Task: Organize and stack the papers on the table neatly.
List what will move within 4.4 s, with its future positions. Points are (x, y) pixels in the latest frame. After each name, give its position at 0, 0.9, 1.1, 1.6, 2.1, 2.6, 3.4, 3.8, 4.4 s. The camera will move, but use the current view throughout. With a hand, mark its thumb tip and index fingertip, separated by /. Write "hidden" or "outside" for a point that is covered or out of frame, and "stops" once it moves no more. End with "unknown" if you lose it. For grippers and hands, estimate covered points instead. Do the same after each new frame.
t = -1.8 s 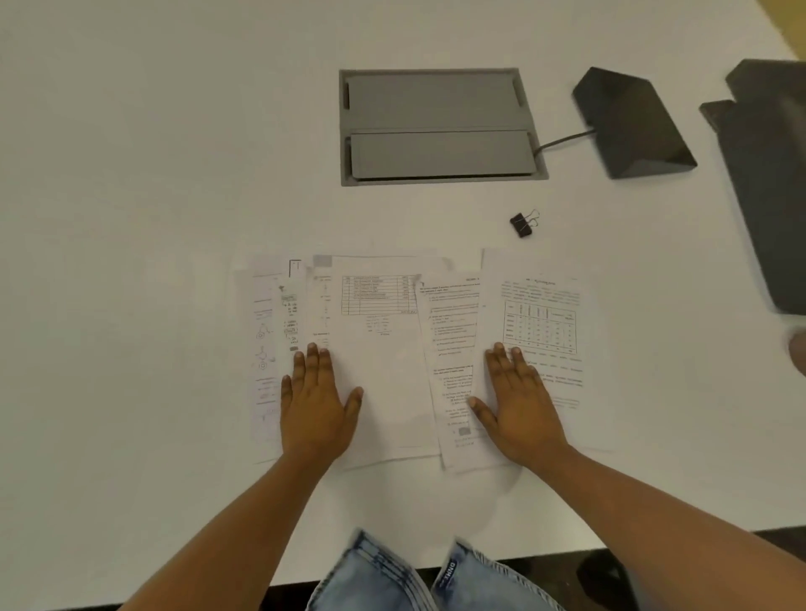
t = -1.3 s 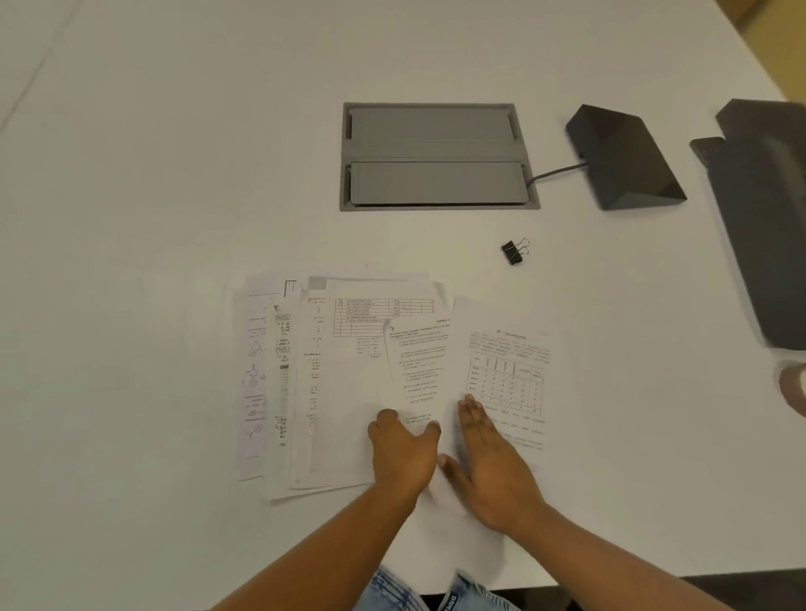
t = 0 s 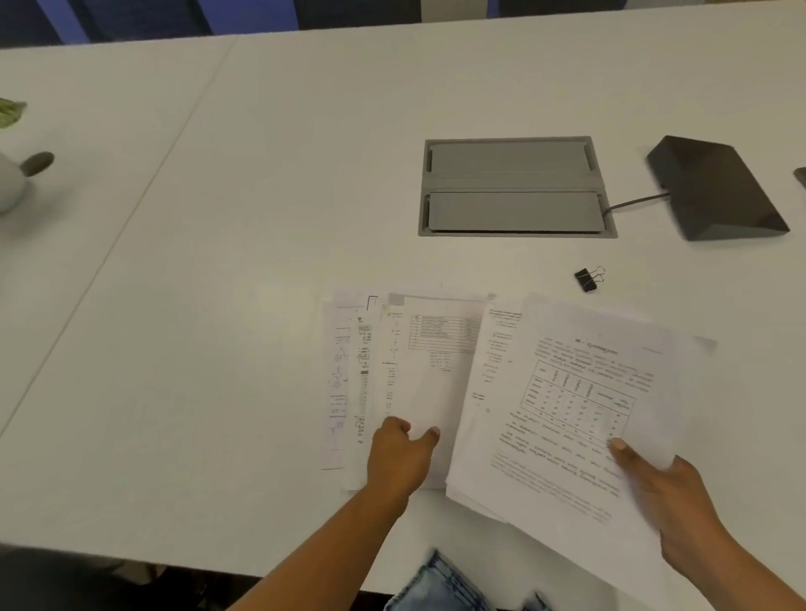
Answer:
stack of printed papers: (573, 431) (604, 437) (602, 438) (597, 437) (597, 439) (598, 446) (555, 430) (549, 410) (619, 391)
printed sheets with a small table: (435, 388) (441, 388) (442, 388) (436, 388) (436, 390) (442, 395) (449, 385) (449, 369) (447, 387)
left hand: (436, 422)/(410, 418) (436, 437)/(365, 419) (437, 437)/(357, 422) (430, 435)/(365, 429) (406, 425)/(391, 421) (406, 421)/(404, 415) (429, 416)/(435, 410) (441, 405)/(443, 396) (408, 401)/(422, 403)
right hand: (613, 439)/(615, 427) (640, 452)/(646, 437) (638, 451)/(644, 436) (635, 446)/(640, 432) (632, 445)/(639, 428) (642, 458)/(639, 440) (617, 437)/(610, 420) (615, 415)/(608, 389) (673, 401)/(657, 369)

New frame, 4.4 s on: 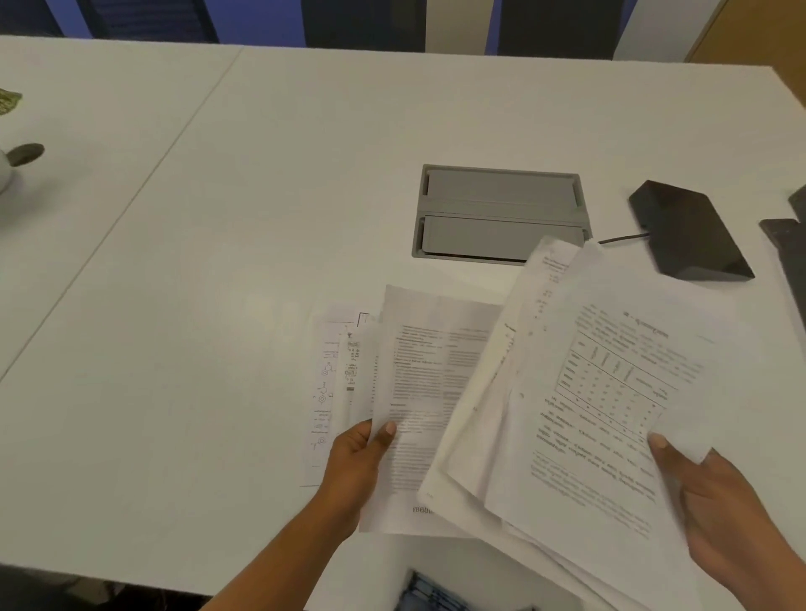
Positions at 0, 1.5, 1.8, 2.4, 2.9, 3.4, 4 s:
stack of printed papers: (598, 422) (513, 388) (512, 371) (510, 357) (503, 361) (527, 427) (567, 444)
white sheets with two-column text: (430, 429) (430, 429) (430, 429) (430, 429) (430, 429) (407, 415) (448, 413)
sheets with chemistry diagrams: (322, 397) (322, 397) (322, 397) (322, 397) (322, 397) (322, 397) (392, 380)
left hand: (396, 422)/(410, 425) (465, 348)/(470, 340) (464, 331)/(464, 316) (465, 355)/(455, 337) (461, 383)/(454, 361) (400, 412)/(354, 402) (440, 466)/(393, 428)
right hand: (649, 435)/(634, 404) (556, 369)/(561, 344) (554, 365)/(558, 339) (533, 376)/(543, 347) (521, 401)/(526, 373) (585, 438)/(573, 426) (603, 473)/(604, 459)

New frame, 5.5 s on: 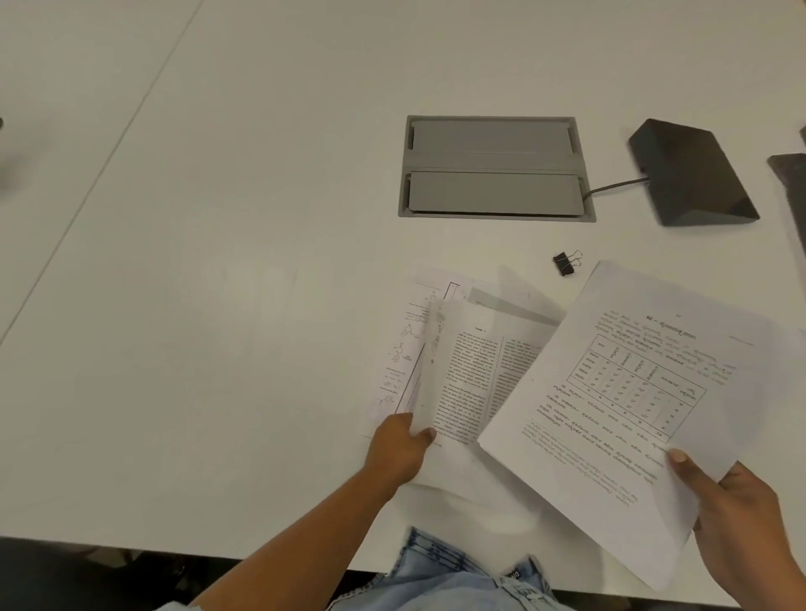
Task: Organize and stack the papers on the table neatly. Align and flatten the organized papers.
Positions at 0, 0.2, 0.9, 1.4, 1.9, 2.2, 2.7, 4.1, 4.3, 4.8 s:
stack of printed papers: (630, 409) (663, 407) (476, 359) (464, 383) (492, 290) (490, 313) (503, 319) (478, 311) (463, 315) (346, 370)
white sheets with two-column text: (485, 397) (447, 362) hidden hidden hidden hidden hidden hidden hidden hidden
grayish printed sheets: hidden (480, 407) (480, 407) (480, 407) (480, 407) (480, 407) (480, 407) (480, 407) (480, 407) (507, 382)
left hand: (432, 425)/(426, 423) (389, 403)/(392, 404) (380, 399)/(399, 400) (400, 373)/(408, 353) (449, 301)/(427, 265) (442, 264)/(440, 260) (435, 264)/(449, 251) (432, 315)/(429, 302) (410, 324)/(410, 309) (296, 383)/(305, 382)
right hand: (667, 448)/(666, 437) (722, 448)/(718, 431) (539, 371)/(526, 365) (532, 346)/(514, 338) (526, 310)/(550, 278) (543, 313)/(551, 286) (576, 311)/(573, 281) (503, 345)/(506, 322) (513, 332)/(505, 321) (532, 413)/(548, 403)

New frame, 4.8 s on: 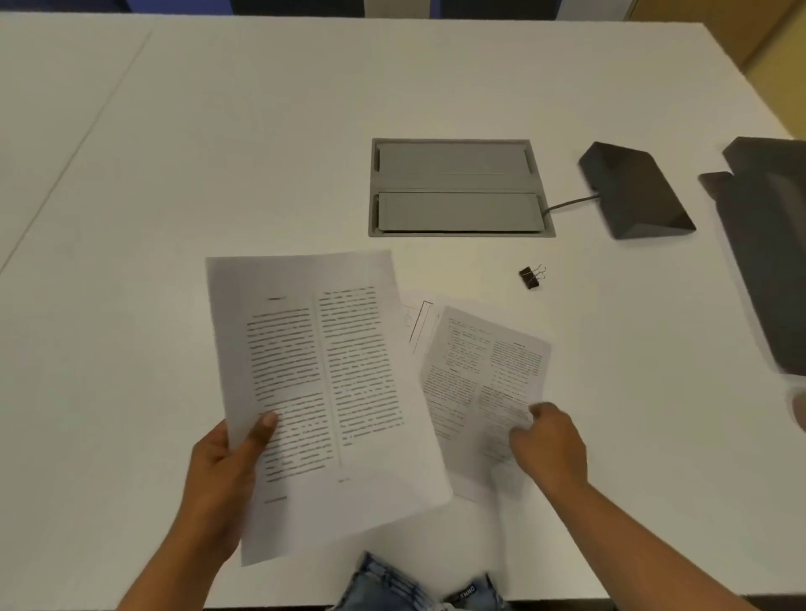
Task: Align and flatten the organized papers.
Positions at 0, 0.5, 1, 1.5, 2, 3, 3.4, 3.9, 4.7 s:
stack of printed papers: (325, 397) (283, 411) (282, 411) (303, 402) (308, 410) (361, 390) (416, 373) (422, 359) (406, 381)
grayish printed sheets: (485, 397) (478, 385) (486, 382) (471, 398) (471, 400) (500, 360) hidden hidden hidden
left hand: (273, 414)/(282, 412) (235, 431)/(246, 427) (236, 429)/(245, 422) (259, 420)/(266, 413) (266, 425)/(274, 418) (309, 402)/(319, 393) (345, 398)/(354, 381) (382, 349)/(364, 316) (357, 386)/(362, 371)
right hand: (510, 425)/(524, 413) (495, 422)/(547, 409) (519, 416)/(538, 424) (496, 430)/(530, 423) (512, 428)/(533, 419) (547, 411)/(534, 391) (478, 422)/(470, 393) (454, 356)/(469, 314) (465, 375)/(451, 365)

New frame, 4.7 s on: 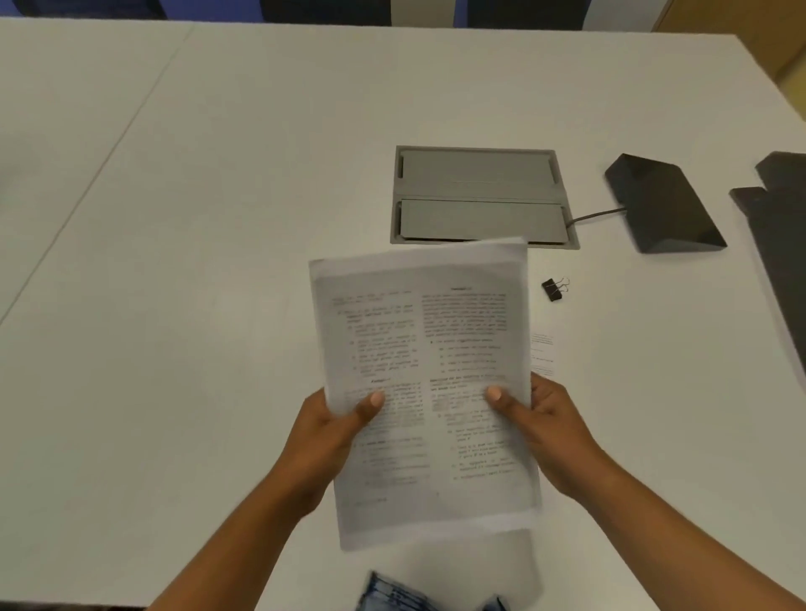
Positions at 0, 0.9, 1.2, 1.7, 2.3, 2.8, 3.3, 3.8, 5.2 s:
stack of printed papers: (431, 393) (317, 431) (313, 429) (307, 431) (305, 429) (250, 420) (383, 422) (414, 364) (427, 387)
printed question sheets: (542, 355) (497, 397) (478, 395) (459, 392) (455, 393) (497, 378) (447, 377) hidden hidden
left hand: (382, 395)/(387, 381) (281, 443)/(285, 430) (281, 441)/(281, 429) (277, 444)/(276, 431) (278, 441)/(277, 428) (227, 425)/(225, 416) (322, 415)/(335, 408) (361, 403)/(359, 369) (372, 401)/(376, 385)
right hand: (491, 390)/(476, 378) (500, 453)/(549, 446) (514, 437)/(525, 444) (498, 431)/(513, 429) (490, 429)/(517, 421) (543, 407)/(542, 395) (505, 422)/(493, 406) (469, 410)/(461, 387) (478, 406)/(466, 402)

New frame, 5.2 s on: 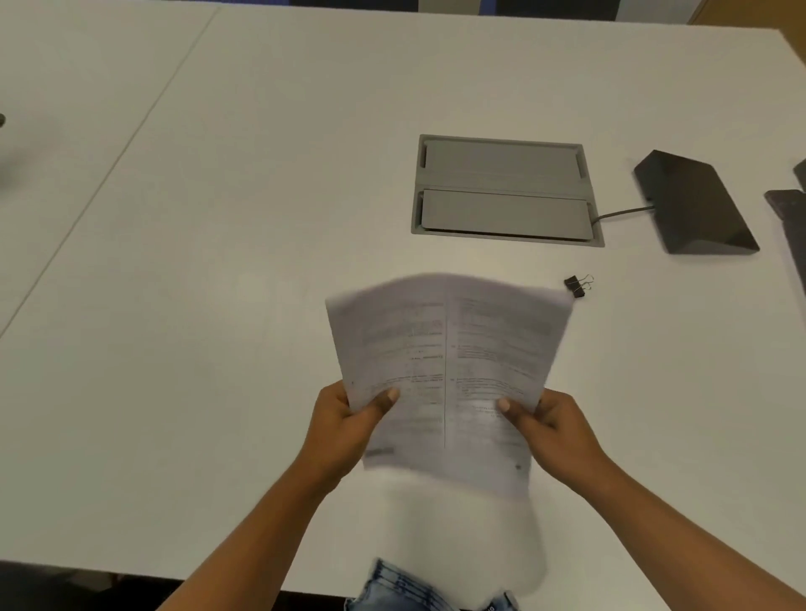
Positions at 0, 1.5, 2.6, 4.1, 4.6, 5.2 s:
stack of printed papers: (450, 378) (324, 416) (337, 406) (352, 405) (451, 367) (475, 385)
sheets with chemistry diagrams: hidden (494, 386) (538, 376) (550, 358) hidden hidden
left hand: (394, 389)/(399, 373) (296, 436)/(295, 428) (306, 419)/(306, 414) (321, 415)/(321, 408) (362, 382)/(370, 367) (411, 366)/(414, 349)
right hand: (500, 399)/(488, 395) (546, 419)/(565, 437) (606, 415)/(603, 447) (630, 416)/(618, 404) (548, 420)/(536, 391) (520, 371)/(512, 348)

